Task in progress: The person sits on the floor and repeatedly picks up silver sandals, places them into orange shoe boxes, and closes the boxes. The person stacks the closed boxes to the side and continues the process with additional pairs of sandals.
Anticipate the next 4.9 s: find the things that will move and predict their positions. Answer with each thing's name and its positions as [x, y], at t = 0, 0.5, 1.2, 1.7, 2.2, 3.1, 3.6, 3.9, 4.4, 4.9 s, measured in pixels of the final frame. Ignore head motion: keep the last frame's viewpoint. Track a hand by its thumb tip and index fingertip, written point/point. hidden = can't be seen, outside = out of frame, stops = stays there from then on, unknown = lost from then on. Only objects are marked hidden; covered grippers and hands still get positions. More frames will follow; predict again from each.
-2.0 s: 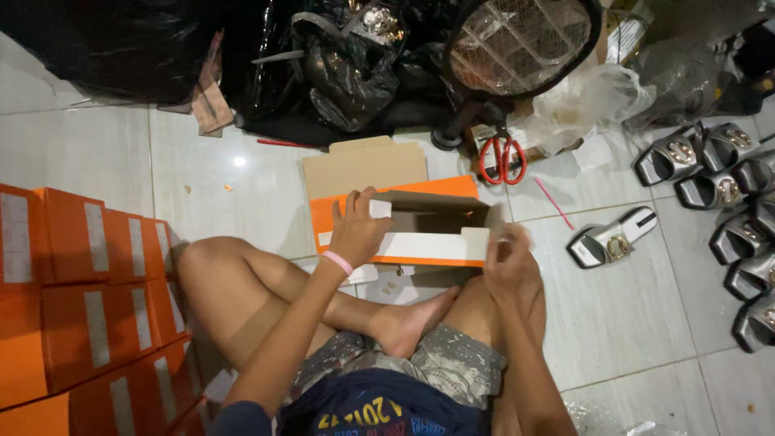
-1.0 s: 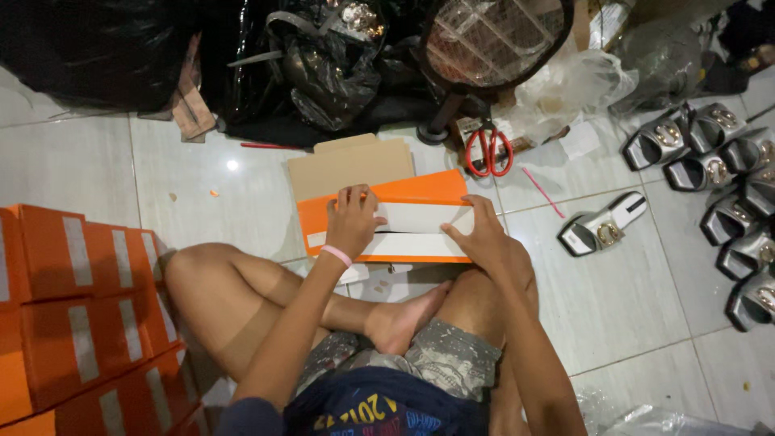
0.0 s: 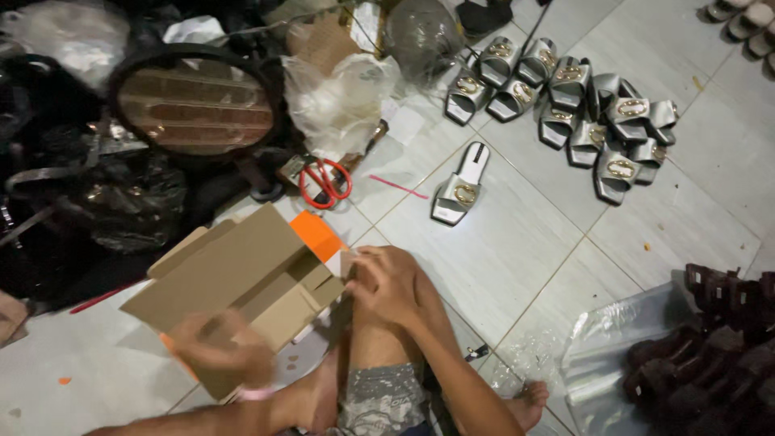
orange shoe box: [248, 303] [257, 280] [257, 280] [257, 280] [257, 280] [257, 280] [257, 280] [268, 288] [252, 291] [258, 289]
silver sandal with gold buckle: [460, 187] [460, 187] [460, 187] [465, 171] [417, 223] [409, 309] [292, 305] [285, 298] [251, 311] [251, 311]
silver sandal with gold buckle: [467, 91] [467, 91] [464, 89] [438, 143] [387, 235] [283, 315] [255, 339] [235, 356] stops
left hand: [233, 312]/[217, 318] [441, 262]/[430, 240] [441, 273]/[434, 266] [438, 269]/[431, 261] [354, 291]/[337, 265] [241, 334]/[236, 304] [241, 368]/[222, 322] [250, 348]/[226, 312] [205, 369]/[179, 332] [233, 359]/[186, 327]
right hand: [347, 285]/[349, 258] [431, 192]/[455, 152] [453, 99]/[475, 72] [421, 164]/[451, 138] [384, 282]/[398, 250] [427, 311]/[425, 296] [326, 253]/[318, 245] [316, 295]/[316, 279] [321, 296]/[308, 253] [315, 308]/[303, 259]

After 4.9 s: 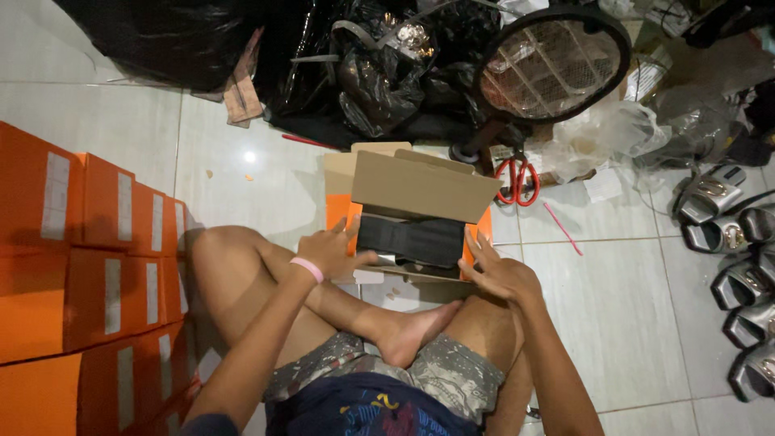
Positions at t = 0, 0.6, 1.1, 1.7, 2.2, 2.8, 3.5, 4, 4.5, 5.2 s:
orange shoe box: [414, 224] [416, 224] [415, 227] [414, 234] [416, 236] [414, 237] [415, 237] [414, 234] [414, 228] [7, 293]
left hand: [371, 261]/[355, 211] [372, 257]/[357, 214] [374, 254]/[350, 210] [380, 268]/[391, 261] [383, 274]/[391, 264] [399, 274]/[391, 264] [396, 274]/[395, 268] [405, 281]/[407, 275] [408, 283]/[411, 278] outside
right hand: [457, 274]/[470, 231] [428, 249]/[442, 206] [402, 191]/[403, 154] [433, 288]/[422, 253] [419, 293]/[416, 266] [415, 280]/[431, 273] [418, 278]/[422, 267] [418, 276]/[422, 254] [414, 271]/[414, 229] [307, 328]/[290, 277]

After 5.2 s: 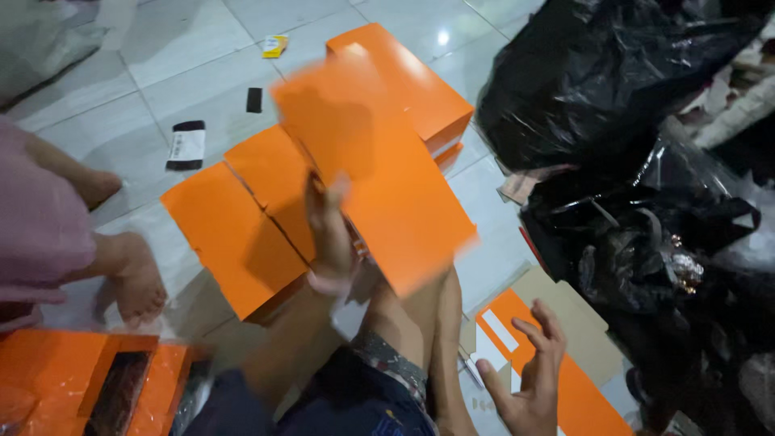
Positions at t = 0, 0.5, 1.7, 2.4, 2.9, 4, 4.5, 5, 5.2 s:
orange shoe box: [373, 170] [346, 130] [342, 167] stops
orange shoe box: [551, 363] [551, 363] [568, 396] [549, 416] [534, 403] [543, 372] [556, 374] stops
left hand: [332, 189]/[327, 175] [315, 108]/[302, 116] [529, 340]/[541, 307] [511, 366]/[530, 379] [520, 374]/[532, 375] [587, 320]/[576, 310] [599, 342]/[603, 328] outside outside
right hand: [476, 358]/[511, 320] [496, 394]/[505, 371] outside outside outside outside outside outside outside

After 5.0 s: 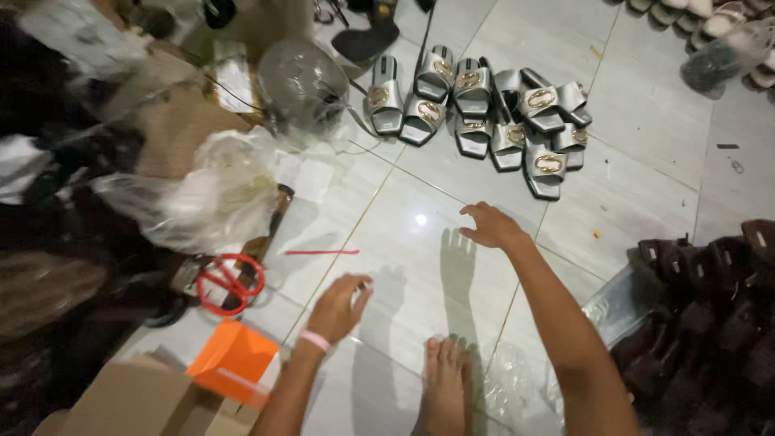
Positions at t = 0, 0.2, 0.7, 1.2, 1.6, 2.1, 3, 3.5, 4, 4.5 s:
silver sandal with gold buckle: [545, 166] [545, 166] [545, 166] [546, 171] [543, 173] [540, 186] [225, 374] outside outside outside
silver sandal with gold buckle: [573, 144] [573, 144] [573, 144] [576, 142] [572, 151] [568, 224] [342, 350] [336, 309] [225, 397] [210, 396]
left hand: [367, 290]/[366, 283] [390, 308]/[388, 296] [411, 284]/[405, 276] [407, 300]/[401, 294] [409, 291]/[403, 288] [420, 290]/[415, 287] outside outside outside outside
right hand: [452, 230]/[455, 208] [476, 243]/[472, 220] [556, 200]/[571, 153] [562, 192]/[555, 152] [556, 194]/[558, 160] [528, 194]/[557, 178] [343, 332]/[350, 310] [350, 279]/[342, 269] [228, 351]/[227, 354] [256, 318]/[239, 333]

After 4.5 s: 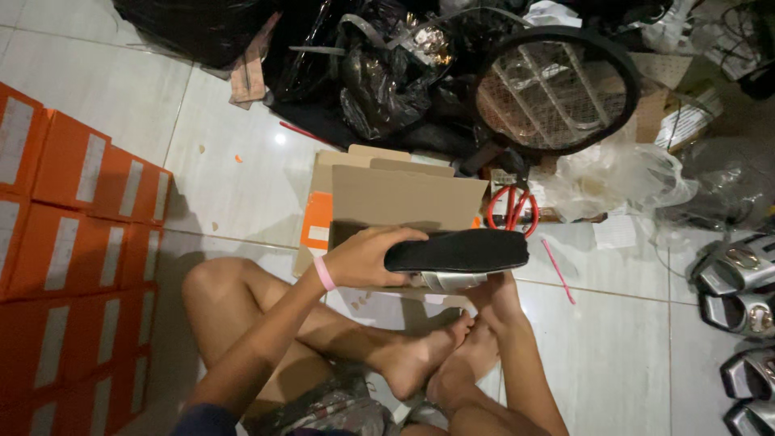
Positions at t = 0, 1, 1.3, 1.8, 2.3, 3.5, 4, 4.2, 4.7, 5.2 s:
orange shoe box: [400, 228] [400, 228] [400, 228] [400, 228] [404, 229] [399, 237] [402, 257] stops
silver sandal with gold buckle: [399, 263] [374, 269] [374, 269] [374, 269] [374, 269] hidden hidden hidden hidden hidden
silver sandal with gold buckle: [457, 256] [412, 261] [416, 249] [405, 250] [405, 250] [405, 250] hidden hidden hidden hidden
left hand: [409, 282]/[425, 239] [354, 274]/[390, 240] [362, 250]/[376, 224] [342, 249]/[321, 209] [358, 266]/[353, 228] [368, 269]/[344, 226] [362, 299]/[374, 282] [367, 295]/[382, 281] [364, 283]/[376, 275] [369, 285]/[379, 276]
right hand: [502, 253]/[478, 242] [458, 274]/[463, 248] [457, 274]/[456, 253] [474, 273]/[484, 232] [459, 277]/[461, 232] [401, 195]/[396, 155] [431, 306]/[418, 274] [433, 308]/[416, 279] [438, 317]/[420, 281] [440, 309]/[418, 281]

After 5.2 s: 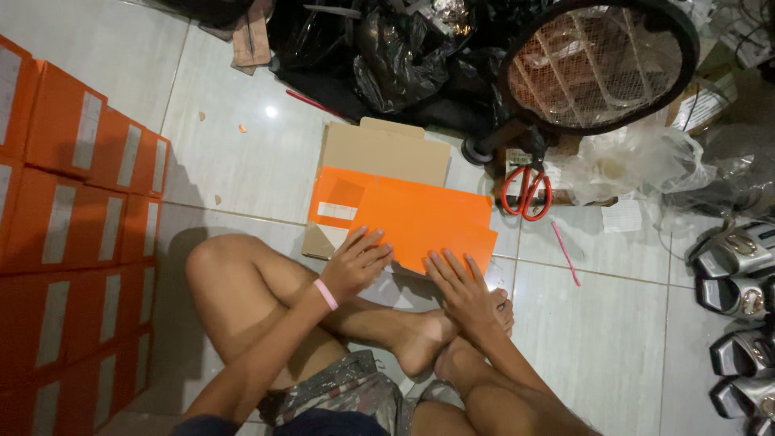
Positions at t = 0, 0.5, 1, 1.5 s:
left hand: [379, 263]/[390, 254] [403, 269]/[393, 264] [399, 269]/[404, 260] [414, 277]/[413, 273]
right hand: [449, 288]/[429, 260] [422, 275]/[439, 271] [426, 275]/[430, 268] [415, 265]/[424, 211]

